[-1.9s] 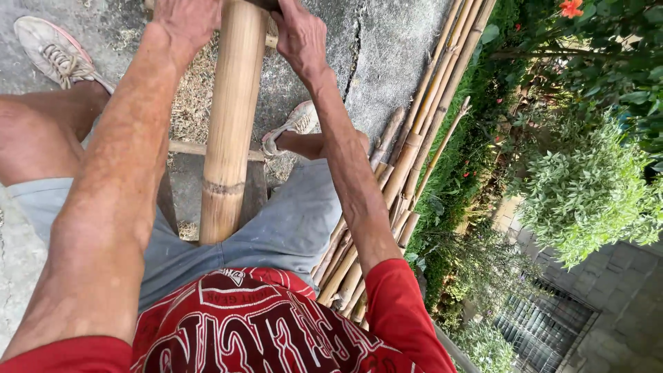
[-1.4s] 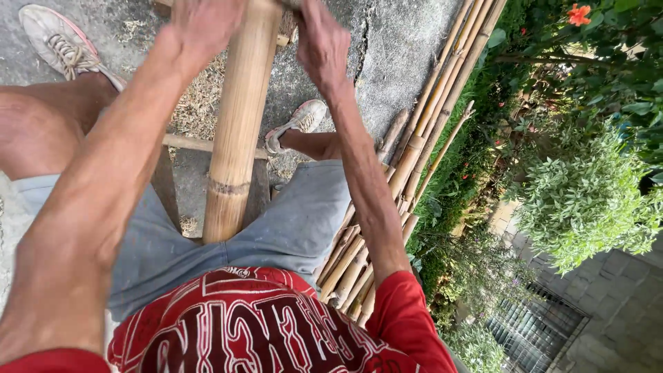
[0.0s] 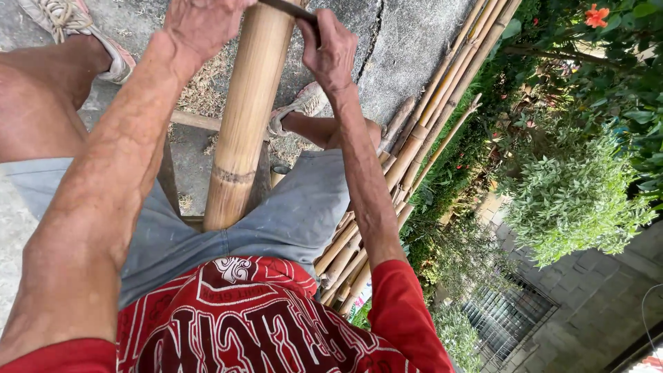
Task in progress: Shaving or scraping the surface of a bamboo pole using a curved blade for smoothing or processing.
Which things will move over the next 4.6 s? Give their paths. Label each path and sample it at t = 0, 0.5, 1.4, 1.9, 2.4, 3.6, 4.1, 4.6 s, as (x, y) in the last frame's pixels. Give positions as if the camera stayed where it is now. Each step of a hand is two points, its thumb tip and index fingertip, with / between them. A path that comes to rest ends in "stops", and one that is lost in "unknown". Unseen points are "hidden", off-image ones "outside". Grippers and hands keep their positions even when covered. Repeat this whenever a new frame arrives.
curved dark metal blade: (286, 7) (290, 9) (262, 28) outside (324, 4) (267, 82) (278, 66) (289, 48)
right hand: (301, 16)/(309, 21) (304, 24)/(309, 17) (288, 37)/(295, 46) outside (329, 22)/(333, 27) (284, 90)/(294, 93) unknown

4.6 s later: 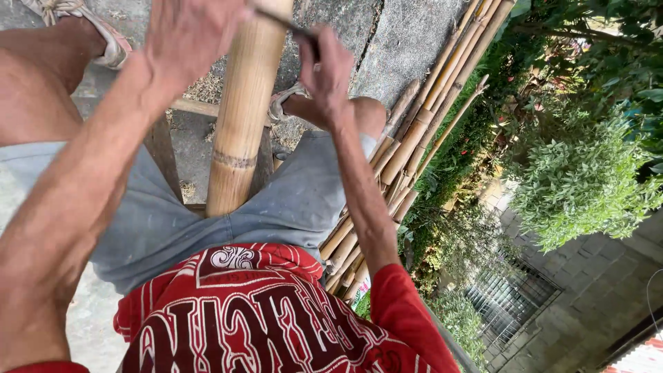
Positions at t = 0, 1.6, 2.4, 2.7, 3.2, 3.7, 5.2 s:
curved dark metal blade: (280, 21) hidden (226, 134) (242, 64) outside outside (288, 6)
right hand: (304, 39)/(307, 38) outside (242, 140)/(251, 142) (258, 71)/(269, 77) outside outside/(288, 3) (290, 6)/(298, 6)

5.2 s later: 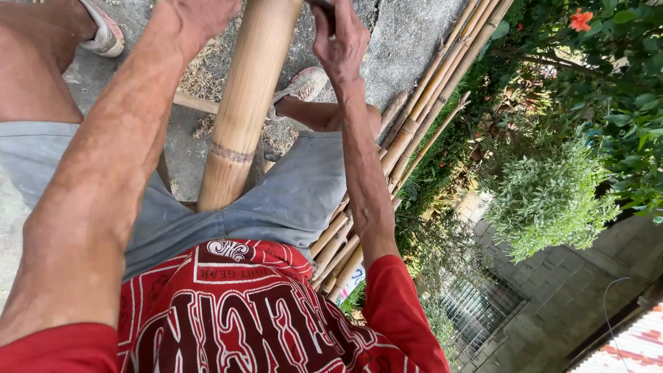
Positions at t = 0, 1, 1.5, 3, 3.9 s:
curved dark metal blade: (316, 2) (271, 30) (276, 14) outside outside
thick pale bamboo pole: (247, 98) (247, 98) (247, 98) hidden (259, 68)
left hand: (231, 12)/(237, 9) (228, 19)/(228, 20) unknown
right hand: (317, 3)/(325, 4) (296, 41)/(305, 47) (303, 29)/(311, 35) outside (326, 37)/(338, 33)

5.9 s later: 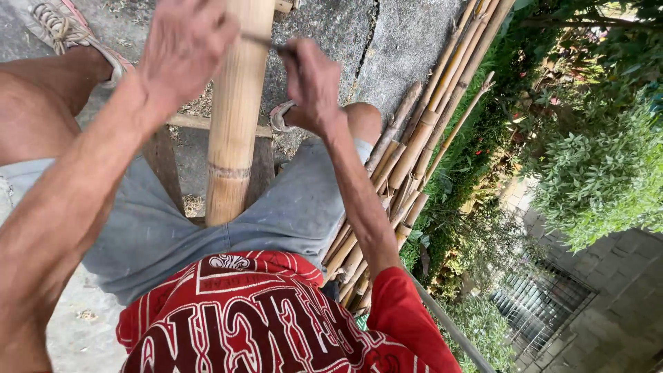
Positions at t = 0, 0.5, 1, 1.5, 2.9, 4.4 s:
curved dark metal blade: (259, 41) (246, 117) (245, 97) (244, 74) hidden (233, 42)
left hand: (215, 55)/(221, 47) (218, 123)/(220, 119) unknown
right hand: (287, 54)/(287, 51) (261, 123)/(267, 121) unknown

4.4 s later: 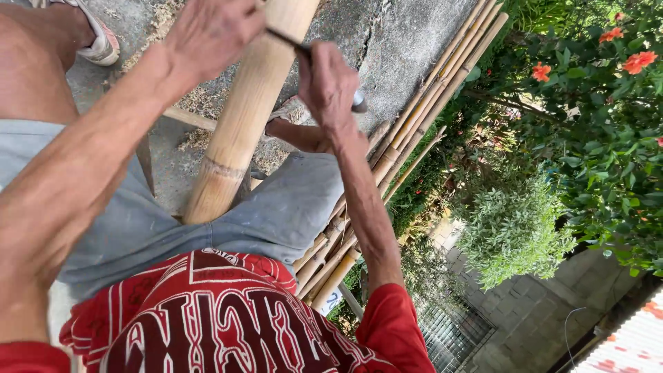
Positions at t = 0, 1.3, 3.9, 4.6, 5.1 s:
curved dark metal blade: (285, 38) hidden (321, 39) (256, 139) (316, 28)
left hand: (239, 29)/(242, 26) (274, 64)/(265, 32) (267, 54)/(268, 51) (222, 140)/(231, 132) unknown
right hand: (302, 50)/(311, 54) outside/(358, 4) (325, 58)/(330, 60) (270, 144)/(277, 145) (323, 31)/(330, 37)

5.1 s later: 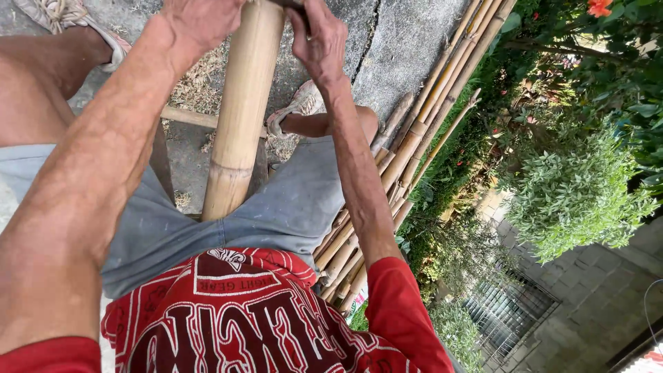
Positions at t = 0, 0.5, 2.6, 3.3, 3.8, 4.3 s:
curved dark metal blade: (282, 2) hidden (253, 44) (230, 112) outside outside
right hand: (291, 5)/(299, 10) (278, 29)/(286, 32) (280, 57)/(295, 60) (251, 121)/(264, 124) outside (300, 19)/(305, 27)

